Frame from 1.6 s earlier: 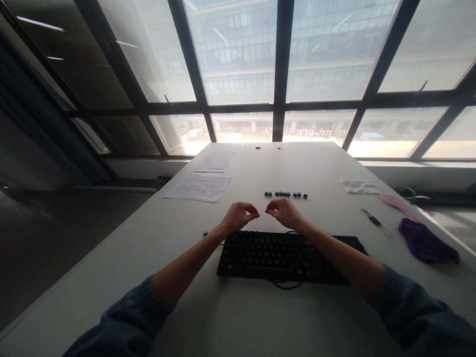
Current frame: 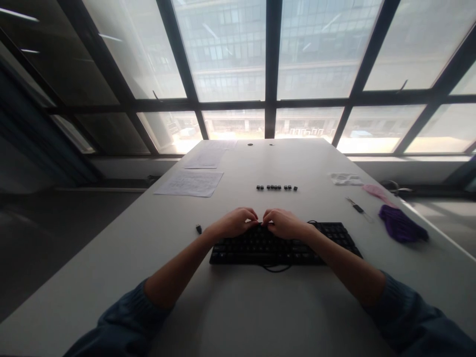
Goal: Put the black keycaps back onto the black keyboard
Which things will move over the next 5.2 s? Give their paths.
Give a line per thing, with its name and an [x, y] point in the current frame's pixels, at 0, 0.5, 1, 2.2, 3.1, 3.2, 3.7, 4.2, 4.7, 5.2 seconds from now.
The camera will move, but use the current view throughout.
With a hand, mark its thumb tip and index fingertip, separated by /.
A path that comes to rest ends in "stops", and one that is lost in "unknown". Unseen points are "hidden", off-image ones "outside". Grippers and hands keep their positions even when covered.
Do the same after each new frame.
black keycap: [258, 187] [258, 187] [260, 187] [269, 223] [269, 224] [269, 224] hidden hidden hidden hidden
black keycap: [262, 187] [262, 187] [264, 187] [273, 223] [274, 224] [274, 224] hidden hidden hidden hidden
black keycap: [269, 187] [269, 187] [269, 187] [269, 187] [269, 187] [269, 187] [269, 187] [269, 186] [282, 218] [282, 221]
black keycap: [272, 187] [272, 187] [272, 187] [272, 187] [272, 187] [272, 187] [272, 187] [274, 185] [287, 217] [287, 221]
left hand: [258, 223]/[261, 226] [255, 187]/[256, 185] [260, 187]/[261, 187] [267, 222]/[270, 224] [265, 226]/[269, 230] [267, 222]/[271, 225] [267, 186]/[268, 184] [269, 186]/[270, 187] [280, 218]/[285, 219] [280, 221]/[285, 222]
right hand: [270, 226]/[262, 228] [265, 186]/[263, 185] [265, 187]/[264, 189] [277, 223]/[272, 226] [282, 227]/[275, 230] [281, 224]/[274, 227] [274, 184]/[273, 184] [275, 183]/[273, 185] [288, 216]/[286, 218] [290, 220]/[285, 223]

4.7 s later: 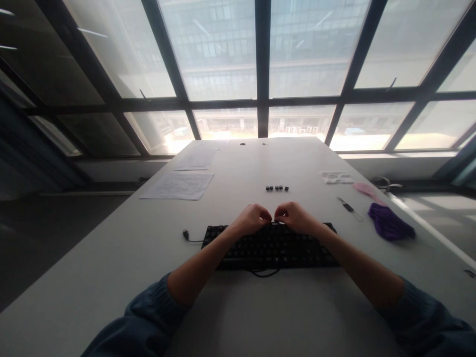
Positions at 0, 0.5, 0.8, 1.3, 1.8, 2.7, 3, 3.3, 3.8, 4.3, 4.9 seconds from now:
black keycap: [268, 188] [268, 188] [268, 188] [268, 188] [268, 188] [268, 188] [268, 188] [268, 188] [268, 188] [268, 188] [285, 220]
black keycap: [271, 188] [271, 188] [271, 188] [271, 188] [271, 188] [271, 188] [271, 188] [271, 188] [271, 188] [271, 188] [289, 220]
left hand: [269, 222]/[274, 222] [269, 224]/[275, 225] [270, 225]/[276, 224] [270, 223]/[273, 223] [271, 224]/[275, 225] [271, 226]/[274, 227] [262, 226]/[274, 231] [264, 228]/[270, 231] [265, 188]/[270, 187] [267, 188]/[270, 188] [283, 221]/[286, 222]
right hand: [278, 219]/[276, 221] [279, 223]/[274, 227] [279, 224]/[274, 226] [277, 225]/[275, 227] [278, 225]/[276, 227] [277, 226]/[275, 227] [284, 226]/[276, 231] [287, 228]/[280, 232] [280, 192]/[276, 192] [272, 186]/[271, 189] [291, 220]/[287, 221]

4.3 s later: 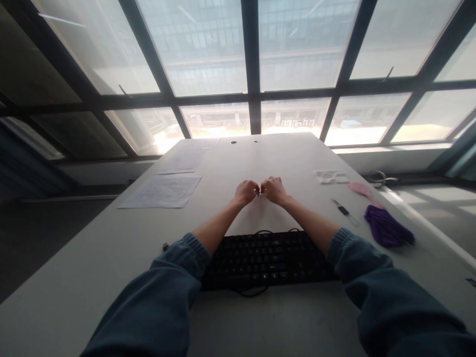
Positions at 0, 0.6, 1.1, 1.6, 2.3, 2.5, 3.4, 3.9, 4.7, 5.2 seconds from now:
black keycap: [258, 191] [275, 231] [273, 233] [274, 234] [274, 237] hidden hidden hidden hidden hidden
black keycap: [262, 191] [280, 230] [279, 232] [278, 234] [278, 235] [278, 236] hidden hidden hidden hidden
black keycap: [269, 192] [269, 192] [269, 192] [269, 192] [269, 192] [269, 192] [269, 191] [271, 200] [286, 234] [285, 233]
black keycap: [273, 192] [273, 192] [273, 192] [273, 192] [273, 192] [273, 192] [273, 190] [278, 195] [292, 230] [290, 233]
left hand: [258, 191]/[261, 192] [273, 232]/[277, 232] [270, 232]/[276, 234] [271, 234]/[277, 235] [268, 236]/[275, 243] unknown
right hand: [263, 190]/[262, 193] [281, 229]/[278, 231] [282, 230]/[278, 232] [282, 234]/[277, 237] [283, 236]/[279, 240] [289, 236]/[280, 242] [274, 190]/[271, 189] [279, 195]/[277, 195] [294, 231]/[291, 232] [293, 232]/[291, 236]

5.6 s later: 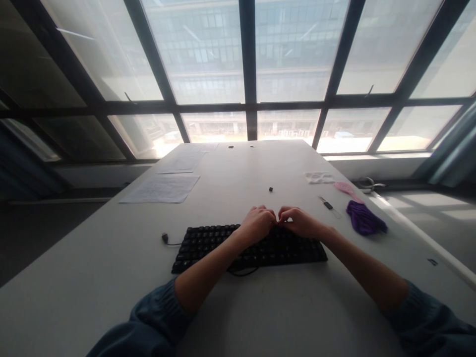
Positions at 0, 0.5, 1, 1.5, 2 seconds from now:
black keycap: [271, 188] [271, 188] [271, 188] [272, 194] [286, 219]
left hand: [272, 224]/[278, 228] [269, 224]/[277, 228] [229, 205]/[240, 204] [181, 224]/[190, 222] [180, 233]/[186, 231]
right hand: [281, 224]/[281, 227] [281, 223]/[282, 225] [265, 188]/[265, 184] [274, 195]/[273, 195] [290, 220]/[287, 221]

